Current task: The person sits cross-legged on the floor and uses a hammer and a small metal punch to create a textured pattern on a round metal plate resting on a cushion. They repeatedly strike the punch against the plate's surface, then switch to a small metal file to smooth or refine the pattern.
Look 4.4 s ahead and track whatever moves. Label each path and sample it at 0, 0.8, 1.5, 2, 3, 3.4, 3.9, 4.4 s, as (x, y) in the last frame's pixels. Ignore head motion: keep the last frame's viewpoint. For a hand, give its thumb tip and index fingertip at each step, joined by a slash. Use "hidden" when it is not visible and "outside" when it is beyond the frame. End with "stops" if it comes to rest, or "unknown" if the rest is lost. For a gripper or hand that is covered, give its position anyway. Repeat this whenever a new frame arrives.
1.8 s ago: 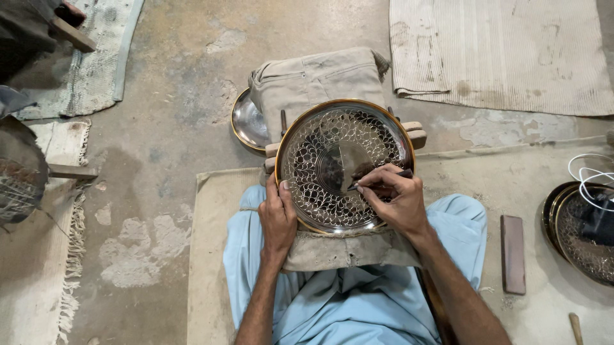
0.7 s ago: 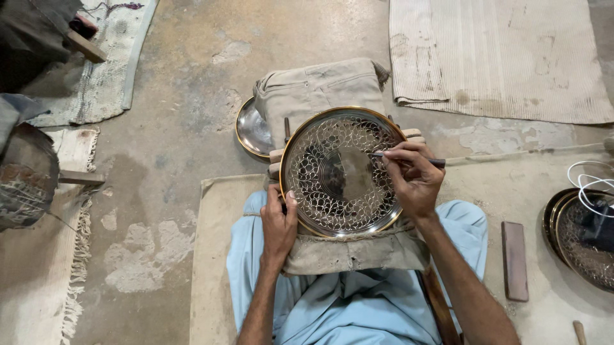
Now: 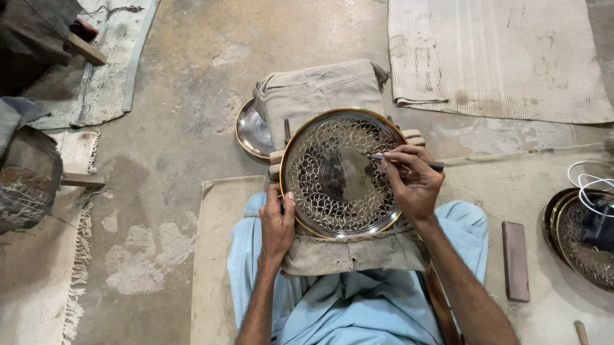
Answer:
small dark metal engraving tool: (407, 162) (407, 163) (408, 159) (408, 161) (385, 161) (378, 162) stops
left hand: (290, 192)/(291, 190) (291, 192)/(291, 191) (293, 193)/(292, 192) (293, 194)/(293, 193) (296, 189)/(289, 174) stops
right hand: (387, 161)/(388, 155) (385, 162)/(386, 156) (386, 160)/(387, 152) (386, 160)/(385, 153) (367, 162)/(367, 154) (357, 163)/(358, 156) stops

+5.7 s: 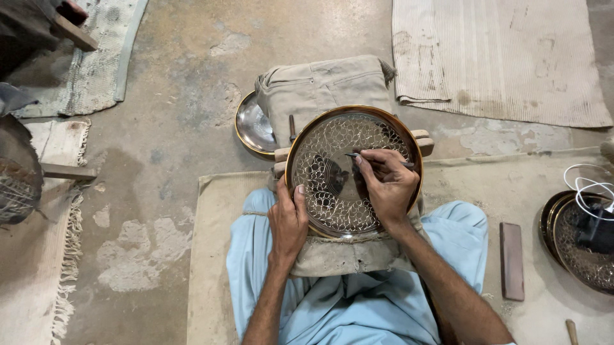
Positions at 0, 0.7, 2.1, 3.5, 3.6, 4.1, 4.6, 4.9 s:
small dark metal engraving tool: (380, 160) (379, 163) (372, 168) (368, 170) stops
right hand: (361, 159)/(363, 152) (358, 161)/(361, 156) (354, 168)/(355, 162) (350, 171)/(351, 164) (349, 173)/(349, 166) (346, 175)/(347, 168) stops

